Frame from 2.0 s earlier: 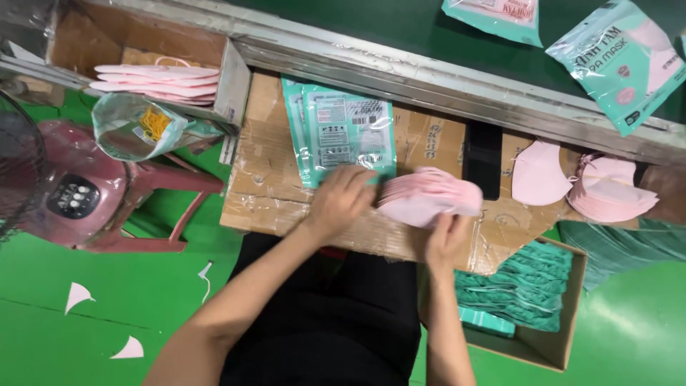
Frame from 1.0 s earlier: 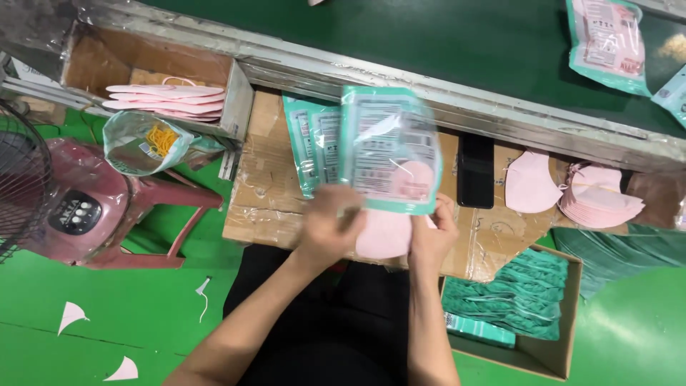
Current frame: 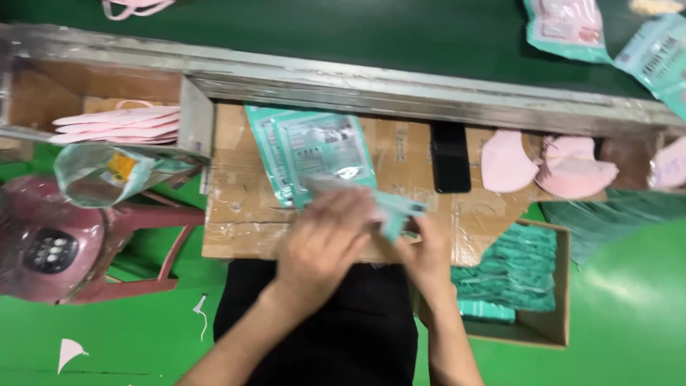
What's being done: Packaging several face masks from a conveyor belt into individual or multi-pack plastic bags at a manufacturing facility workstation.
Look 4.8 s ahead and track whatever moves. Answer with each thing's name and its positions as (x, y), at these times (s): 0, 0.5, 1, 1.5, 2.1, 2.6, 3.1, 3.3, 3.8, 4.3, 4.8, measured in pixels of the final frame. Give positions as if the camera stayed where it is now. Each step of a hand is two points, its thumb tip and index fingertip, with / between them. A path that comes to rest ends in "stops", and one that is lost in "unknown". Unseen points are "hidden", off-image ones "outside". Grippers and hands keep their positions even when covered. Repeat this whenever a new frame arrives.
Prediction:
stack of pink masks: (363, 216) (366, 256) (377, 268) hidden hidden hidden hidden hidden hidden hidden hidden
teal plastic mask bag: (370, 206) (363, 248) (372, 258) (463, 100) (625, 47) stops
stack of empty teal bags: (305, 155) (305, 155) (305, 155) (305, 155) (320, 147) (297, 137) (295, 143) (298, 155) (308, 166) (303, 162) (303, 162)
teal plastic mask bag: (325, 153) (325, 153) (325, 153) (325, 153) (327, 150) (300, 133) (297, 137) (299, 144) (307, 150) stops
stack of pink masks: hidden hidden hidden hidden hidden hidden hidden hidden outside outside (431, 171)
left hand: (372, 235)/(375, 206) (326, 221)/(327, 217) (357, 242)/(359, 236) (347, 215)/(331, 170) (301, 198)/(276, 171) (297, 174)/(268, 145) (291, 161)/(265, 133) (290, 174)/(265, 146) (290, 172)/(261, 141) (332, 28)/outside (439, 191)/(457, 181)
right hand: (391, 230)/(401, 209) (422, 225)/(426, 225) (410, 234)/(413, 236) (494, 120)/(510, 124) (372, 165)/(379, 145) (351, 156)/(357, 142) (342, 143)/(358, 122) (343, 170)/(360, 148) (342, 158)/(364, 129) (371, 171)/(377, 148) (439, 189)/(454, 164)

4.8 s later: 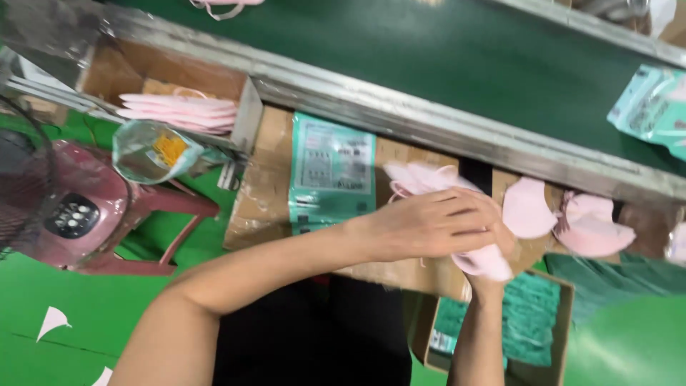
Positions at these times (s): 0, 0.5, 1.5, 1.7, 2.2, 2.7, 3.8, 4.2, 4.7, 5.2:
teal plastic mask bag: (334, 163) (334, 163) (334, 163) (334, 163) (334, 163) (334, 163) (334, 163) (334, 163) (330, 174) (370, 192)
stack of pink masks: (450, 214) (420, 241) (420, 244) (412, 251) (397, 264) (351, 259) (358, 243) (398, 267) (362, 240) (371, 240)
single pink mask: hidden hidden (449, 237) (457, 226) (531, 237) stops
left hand: (458, 236)/(477, 229) (396, 270)/(395, 190) (403, 265)/(401, 231) (402, 270)/(401, 242) (395, 278)/(391, 253) (340, 280)/(339, 255) (332, 256)/(317, 216) (383, 278)/(382, 228) (321, 219)/(329, 208) (356, 234)/(366, 221)
right hand: (454, 232)/(471, 210) (414, 256)/(448, 218) (487, 222)/(492, 221) (514, 217)/(519, 195) (555, 248)/(559, 241) (410, 192)/(408, 184) (384, 258)/(417, 210) (389, 280)/(424, 243) (389, 234)/(388, 220) (382, 232)/(396, 231)

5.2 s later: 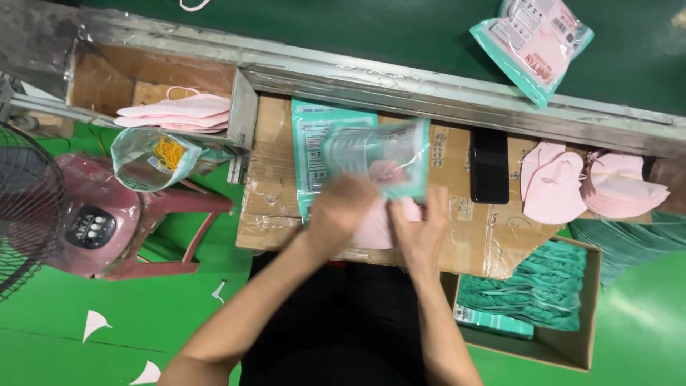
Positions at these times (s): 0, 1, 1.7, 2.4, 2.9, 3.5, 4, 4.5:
stack of empty teal bags: (316, 150) (316, 150) (316, 150) (316, 150) (316, 150) (316, 150) (328, 158) (333, 168)
teal plastic mask bag: (375, 159) (392, 156) (430, 254) (410, 253) (396, 247) (392, 220) outside outside
stack of pink masks: (382, 209) (392, 159) (394, 263) (395, 261) (391, 247) (386, 232) (644, 29) (644, 29)
left hand: (364, 205)/(373, 190) (403, 246)/(404, 254) (358, 232)/(353, 221) (390, 227)/(391, 222) (385, 244)/(393, 234) (355, 205)/(358, 191) (314, 185)/(277, 160) (348, 16)/outside
right hand: (392, 199)/(408, 197) (417, 209)/(415, 208) (451, 231)/(455, 226) (444, 225)/(444, 231) (409, 245)/(413, 237) (439, 245)/(448, 212) (397, 173)/(398, 157) (402, 180)/(398, 162)

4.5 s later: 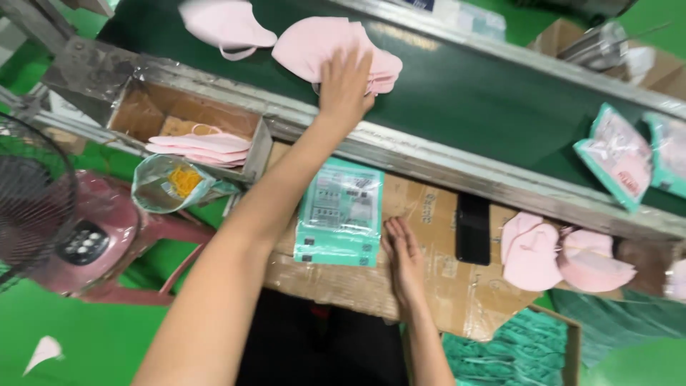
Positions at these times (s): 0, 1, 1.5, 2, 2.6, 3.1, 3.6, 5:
teal plastic mask bag: (343, 202) (343, 202) (343, 202) (345, 197) (395, 211) (366, 209) (407, 262) (443, 263)
stack of pink masks: (337, 56) (428, 274) (423, 270) (374, 259) (399, 267) (393, 228) hidden (431, 268)
left hand: (368, 93)/(367, 54) (405, 302)/(403, 234) (402, 286)/(397, 244) (350, 243)/(356, 232) (355, 247)/(343, 222) (374, 259)/(374, 250) (404, 270)/(405, 244) (420, 257)/(410, 226)
right hand: (400, 235)/(397, 218) (416, 288)/(459, 253) (432, 285)/(436, 269) (387, 247)/(393, 236) (411, 254)/(417, 256) (390, 271)/(382, 264) (404, 285)/(418, 266) (444, 257)/(459, 252)

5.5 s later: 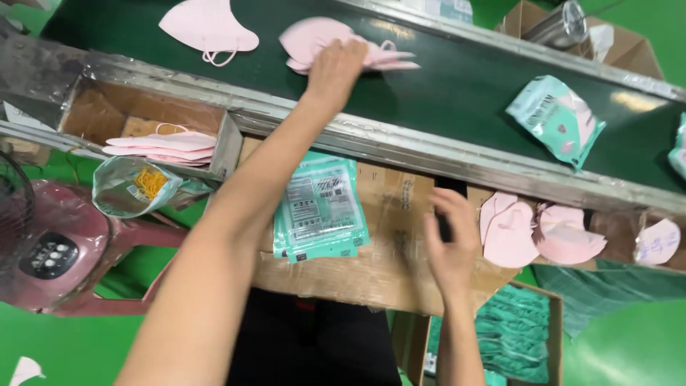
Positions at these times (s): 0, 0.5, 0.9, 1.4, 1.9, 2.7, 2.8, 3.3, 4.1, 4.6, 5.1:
teal plastic mask bag: (323, 209) (323, 209) (323, 209) (323, 209) (325, 206) (379, 206) (359, 215) (374, 214) (391, 282) (382, 284) (558, 138)
stack of pink masks: (343, 49) (416, 258) (410, 270) (415, 270) (390, 260) (382, 258) (373, 260) (382, 217) (386, 289) (379, 295) hidden
stack of pink masks: hidden hidden hidden hidden hidden hidden hidden hidden hidden (274, 67) (318, 64)
left hand: (354, 68)/(359, 58) (396, 298)/(386, 216) (399, 292)/(394, 231) (403, 280)/(397, 232) (329, 253)/(334, 245) (345, 253)/(329, 232) (343, 245)/(338, 225) (382, 272)/(380, 256) (352, 251)/(351, 241) (376, 264)/(375, 260) (355, 102)/(351, 50)
right hand: (428, 215)/(435, 198) (406, 284)/(441, 238) (399, 285)/(440, 243) (422, 285)/(419, 262) (409, 258)/(411, 240) (399, 251)/(403, 253) (387, 255)/(396, 244) (396, 250)/(391, 237) (445, 255)/(447, 254) (409, 267)/(409, 256) (478, 182)/(506, 163)

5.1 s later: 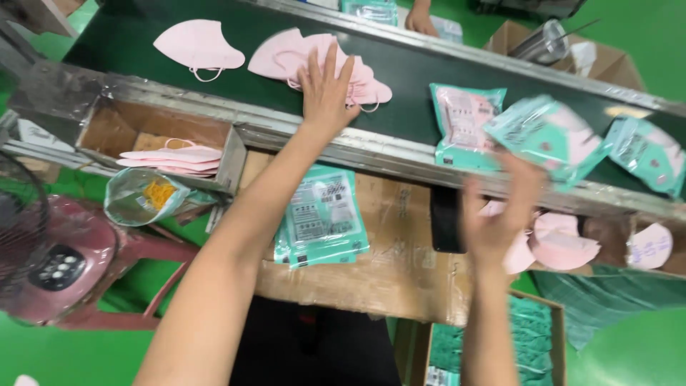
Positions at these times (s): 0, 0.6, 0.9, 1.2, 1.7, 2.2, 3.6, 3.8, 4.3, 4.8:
teal plastic mask bag: (324, 214) (324, 214) (324, 214) (324, 214) (326, 200) (353, 208) (392, 243) (388, 262) (362, 281) (249, 334)
stack of pink masks: (319, 69) (440, 273) (404, 266) (401, 265) (371, 252) (366, 250) (381, 257) (383, 277) (365, 290) (273, 332)
left hand: (354, 107)/(350, 57) (412, 297)/(419, 230) (395, 302)/(382, 228) (389, 281)/(386, 242) (339, 240)/(344, 231) (364, 247)/(369, 240) (367, 247)/(369, 235) (353, 245)/(349, 247) (353, 259)/(358, 251) (297, 289)/(293, 280)
right hand: (472, 177)/(498, 158) (421, 272)/(428, 248) (402, 281)/(436, 245) (387, 291)/(402, 258) (390, 252)/(389, 240) (378, 243)/(391, 239) (427, 255)/(451, 235) (437, 256)/(442, 252) (423, 265)/(421, 264) (378, 277)/(382, 262)

